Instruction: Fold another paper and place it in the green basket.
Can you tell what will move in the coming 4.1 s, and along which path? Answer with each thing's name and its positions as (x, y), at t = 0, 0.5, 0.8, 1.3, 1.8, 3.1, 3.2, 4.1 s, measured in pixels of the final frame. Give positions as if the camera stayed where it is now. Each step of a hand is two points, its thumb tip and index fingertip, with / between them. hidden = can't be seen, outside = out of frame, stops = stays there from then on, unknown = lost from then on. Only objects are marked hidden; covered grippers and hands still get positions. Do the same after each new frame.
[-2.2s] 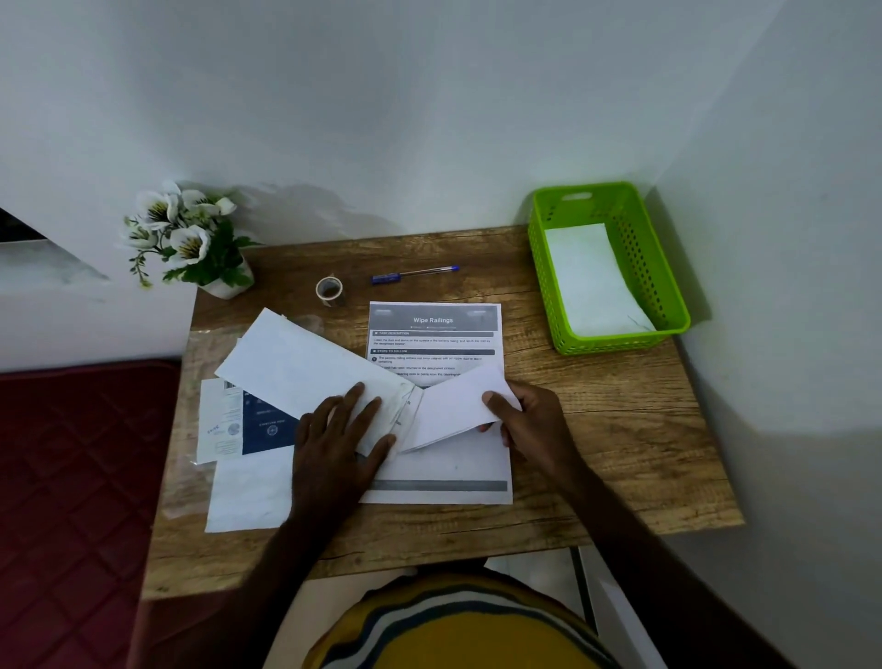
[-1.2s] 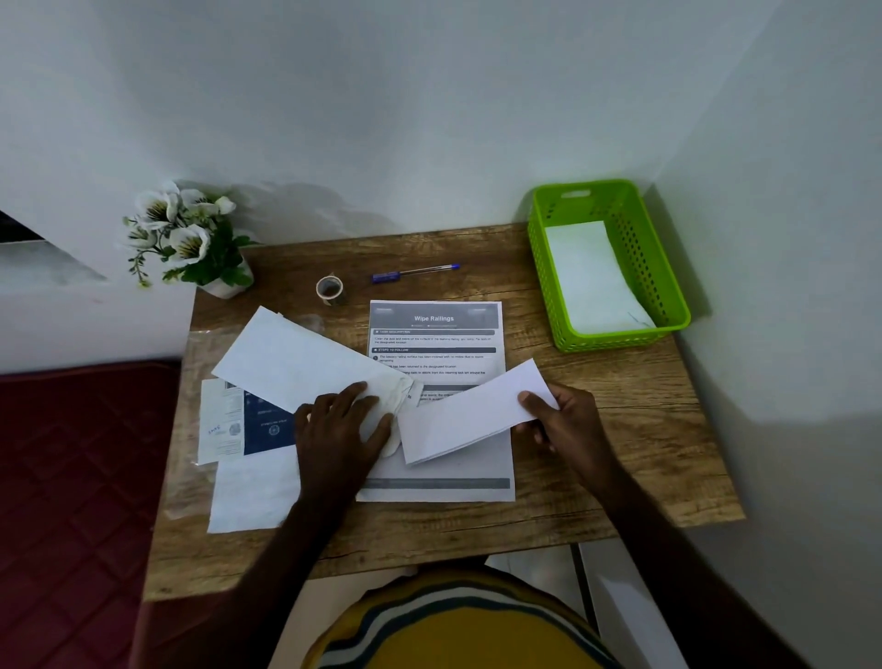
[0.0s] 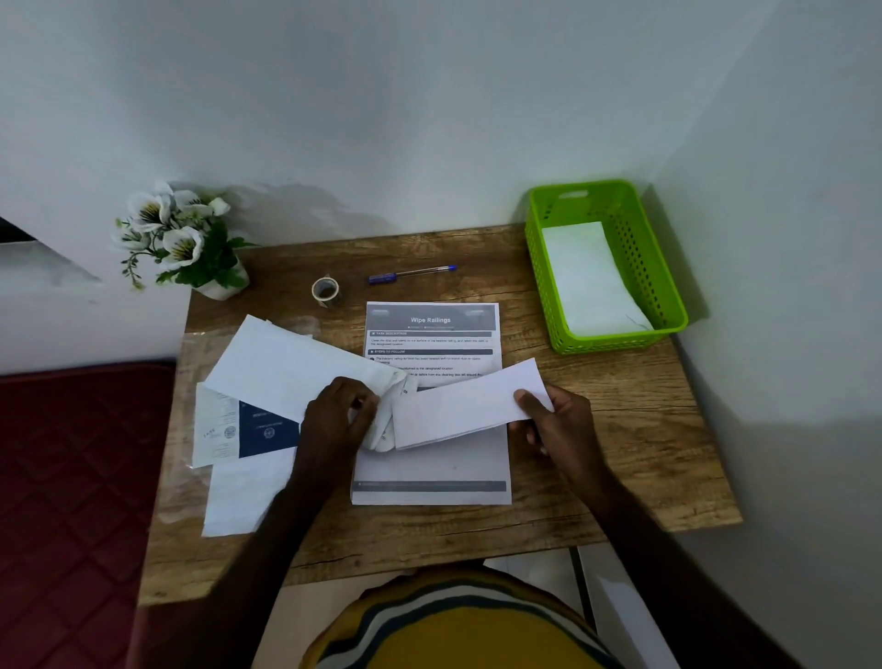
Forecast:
white envelope: (306, 379) (306, 381) (309, 383) (309, 385) (319, 386) stops
folded white paper: (470, 406) (454, 398) (430, 403) (417, 403) (414, 406) hidden hidden hidden
left hand: (372, 399)/(371, 402) (371, 395)/(372, 396) (377, 396)/(377, 398) (382, 395)/(380, 398) (387, 399)/(384, 401) (403, 418)/(399, 409) (401, 414)/(396, 408) (404, 401)/(396, 387)
right hand: (522, 390)/(514, 391) (509, 399)/(501, 406) (479, 409)/(473, 414) (476, 410)/(473, 420) (428, 407)/(428, 428) (423, 401)/(426, 381) (422, 400)/(425, 376) (418, 394)/(426, 354)

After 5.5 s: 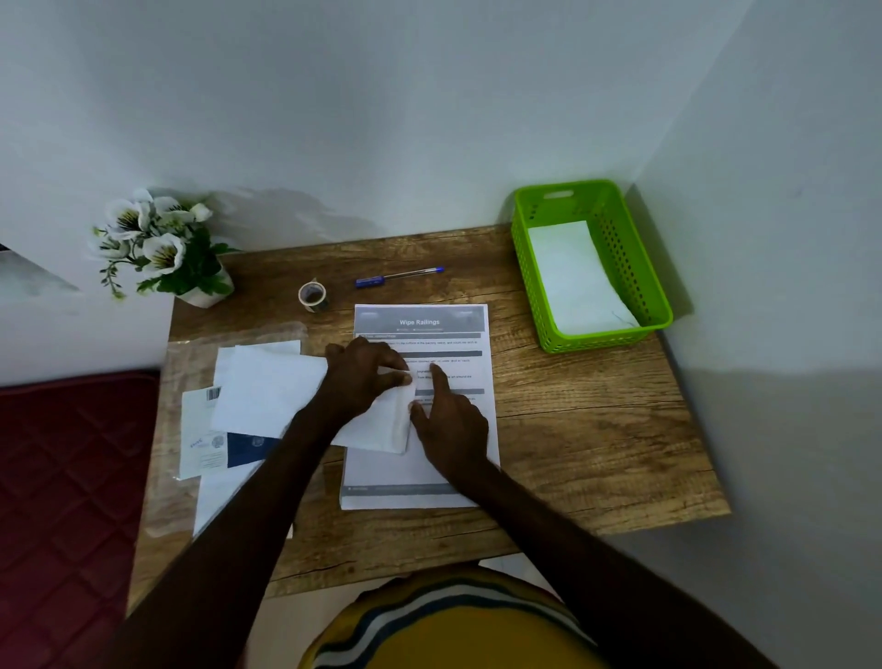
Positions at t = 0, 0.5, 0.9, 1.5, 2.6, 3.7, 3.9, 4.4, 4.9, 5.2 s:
white envelope: (313, 399) (323, 393) (324, 392) (325, 393) (323, 392) (367, 377) (395, 389) (411, 413) stops
left hand: (409, 371)/(404, 371) (403, 345)/(404, 348) (403, 345)/(406, 347) (402, 341)/(405, 342) (401, 341)/(403, 341) (361, 267)/(352, 278) (361, 306)/(355, 307) (364, 328)/(361, 336) (359, 327)/(344, 329) (289, 315)/(285, 307)
right hand: (413, 397)/(438, 360) (409, 359)/(408, 376) (404, 367)/(403, 376) (402, 375)/(401, 380) (408, 340)/(405, 345) (439, 293)/(434, 293) (436, 298)/(431, 297) (442, 320)/(437, 315) (430, 361)/(430, 338) (431, 351)/(431, 338)

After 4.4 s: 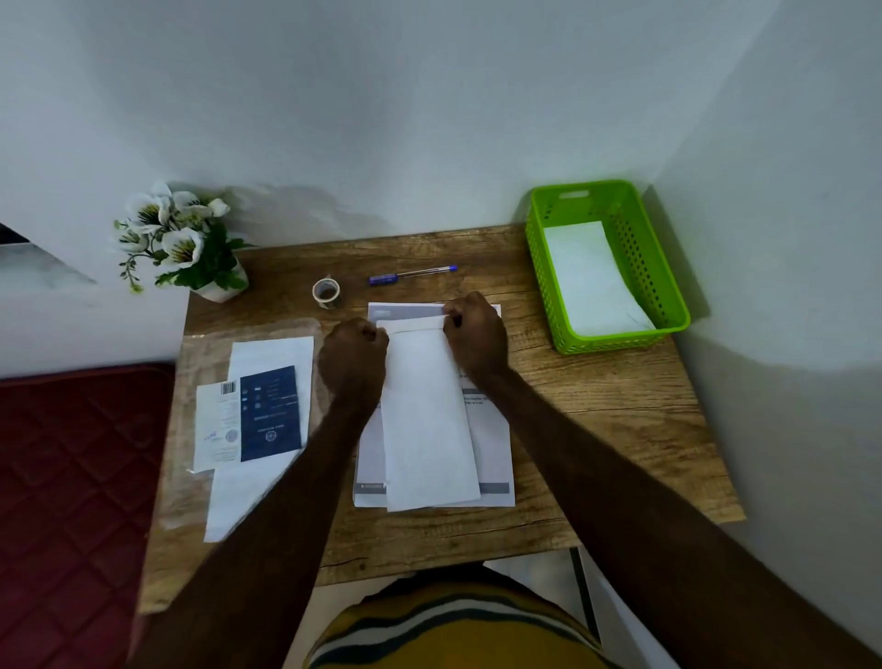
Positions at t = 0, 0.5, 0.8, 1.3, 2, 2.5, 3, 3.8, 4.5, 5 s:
small roll of stamps: (325, 292) (325, 292) (325, 292) (356, 296) (395, 320) (395, 322) (394, 322) (390, 329) (335, 281) (326, 291)
small orange and white stamp: hidden hidden hidden hidden hidden hidden hidden (394, 331) (406, 325) (421, 328)
left hand: (377, 325)/(374, 333) (373, 324)/(358, 326) (303, 311)/(299, 303) (357, 309)/(345, 304) (390, 324)/(392, 323) (390, 326)/(396, 326) (389, 324)/(394, 327) (384, 313)/(386, 316) (336, 284)/(333, 300) (400, 294)/(395, 290)
right hand: (456, 318)/(450, 314) (442, 359)/(443, 337) (444, 349)/(444, 336) (441, 345)/(439, 324) (408, 324)/(409, 298) (406, 323)/(405, 307) (402, 321)/(404, 307) (399, 320)/(400, 315) (418, 316)/(419, 315) (428, 319)/(428, 318)

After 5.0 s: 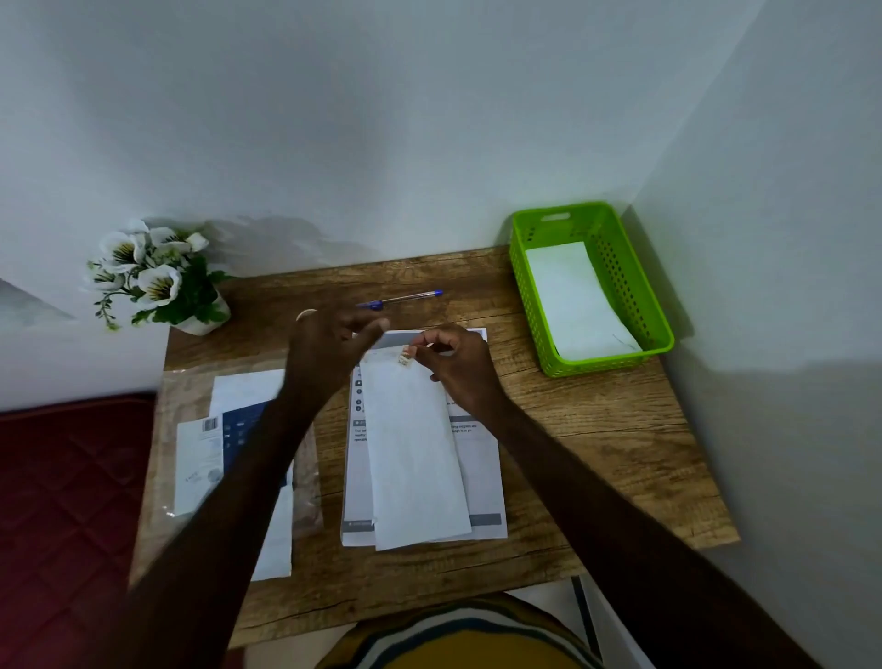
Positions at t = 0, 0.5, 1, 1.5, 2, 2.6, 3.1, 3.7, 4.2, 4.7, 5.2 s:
small orange and white stamp: (407, 357) (403, 357) (406, 355) (436, 355) (431, 355) stops
left hand: (384, 325)/(379, 320) (400, 356)/(400, 350) (393, 345)/(396, 351) (403, 348)/(410, 339) (408, 342)/(406, 342) (418, 345)/(415, 347) (422, 347)/(419, 350) (417, 346)/(411, 346) stops
right hand: (414, 348)/(414, 347) (404, 352)/(410, 346) (409, 357)/(410, 367) (445, 355)/(443, 364) (437, 355)/(439, 369) (431, 354)/(436, 364) (430, 355)/(438, 368) (431, 369)/(451, 379) (420, 343)/(454, 354) (431, 341)/(449, 365) (425, 348)/(444, 371)

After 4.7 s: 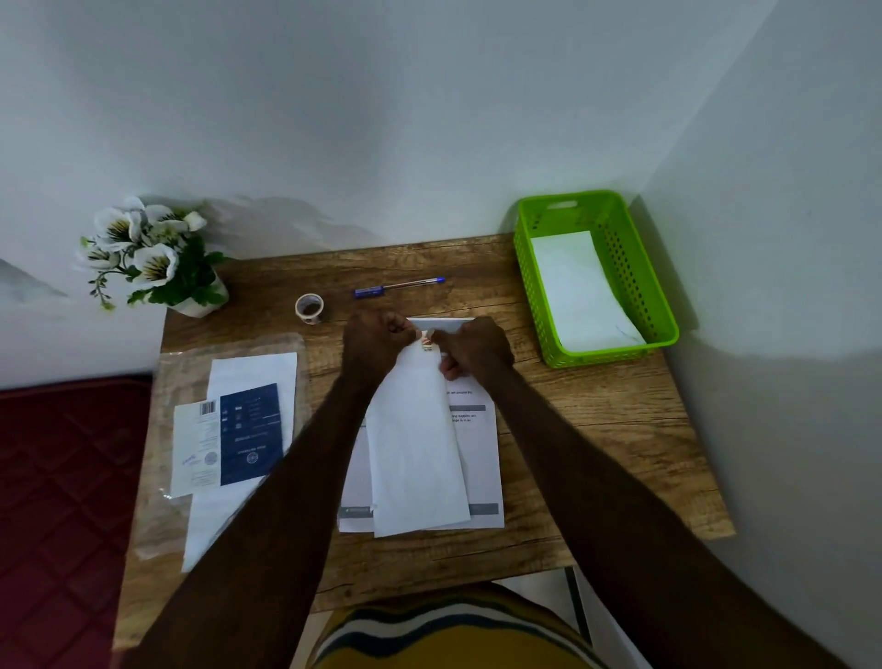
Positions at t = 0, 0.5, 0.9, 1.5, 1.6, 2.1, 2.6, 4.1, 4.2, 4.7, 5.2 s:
white envelope: (413, 432) (413, 432) (414, 431) (414, 432) (413, 432) (413, 430) (417, 420) (407, 408) (406, 413) stops
small orange and white stamp: (427, 341) (427, 340) (429, 342) (427, 341) (427, 342) (426, 342) (434, 325) (427, 317) stops
left hand: (414, 334)/(412, 332) (414, 334)/(412, 332) (415, 334)/(413, 333) (384, 341)/(368, 331) (386, 345)/(370, 332) (383, 343)/(376, 343) (376, 335)/(373, 329) (366, 323)/(369, 323) stops
right hand: (432, 329)/(449, 353) (426, 336)/(445, 360) (425, 359)/(447, 358) (422, 356)/(447, 351) (422, 355)/(447, 353) (422, 356)/(446, 352) (417, 322)/(421, 331) (413, 379)/(414, 378) (419, 404)/(414, 400) (436, 434)/(427, 424) (441, 447)/(433, 433)

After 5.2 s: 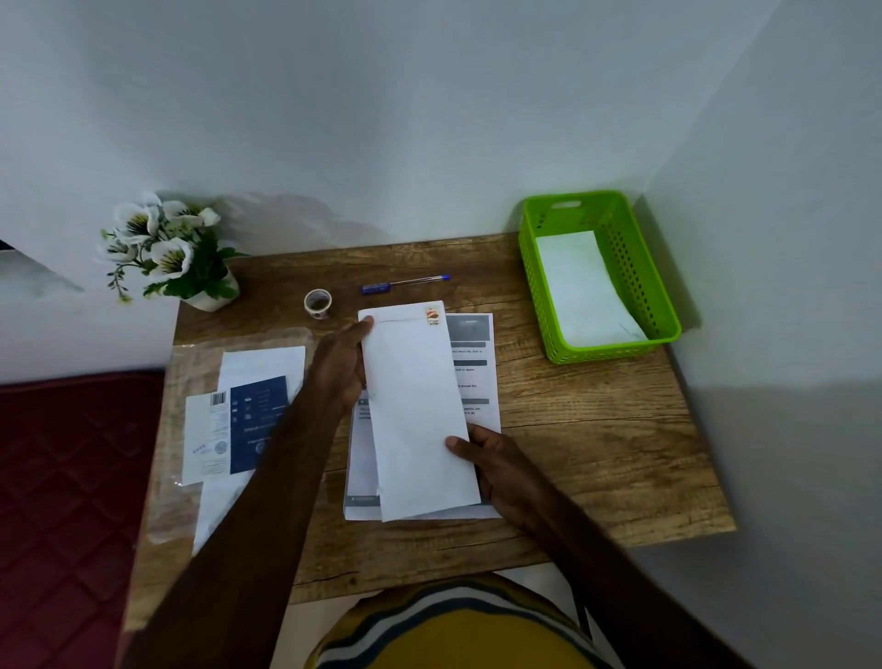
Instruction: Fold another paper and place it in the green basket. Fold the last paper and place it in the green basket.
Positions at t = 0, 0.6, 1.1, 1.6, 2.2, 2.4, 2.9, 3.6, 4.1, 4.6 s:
white envelope: (416, 408) (627, 237) (604, 286) stops
printed instruction sheet: (478, 410) (478, 410) (478, 410) (478, 410) (431, 409) (431, 409) (429, 411) (433, 442) (424, 421) (424, 418)
small orange and white stamp: (431, 316) (617, 126) hidden hidden hidden hidden hidden hidden hidden hidden
left hand: (375, 320)/(376, 320) (365, 310)/(377, 306) (362, 321)/(374, 320) (383, 344)/(380, 325) (414, 362)/(385, 310) (412, 360)/(383, 307) (411, 363)/(388, 315) (420, 407)/(404, 359) (398, 379)/(391, 341) (397, 379)/(387, 340)
right hand: (446, 439)/(438, 426) (663, 286)/(655, 301) (575, 298)/(583, 295) (464, 352)/(467, 331) (437, 357)/(440, 303) (436, 356)/(440, 301) (434, 354)/(445, 297) (421, 408)/(452, 344) (411, 387)/(450, 328) (445, 373)/(457, 336)

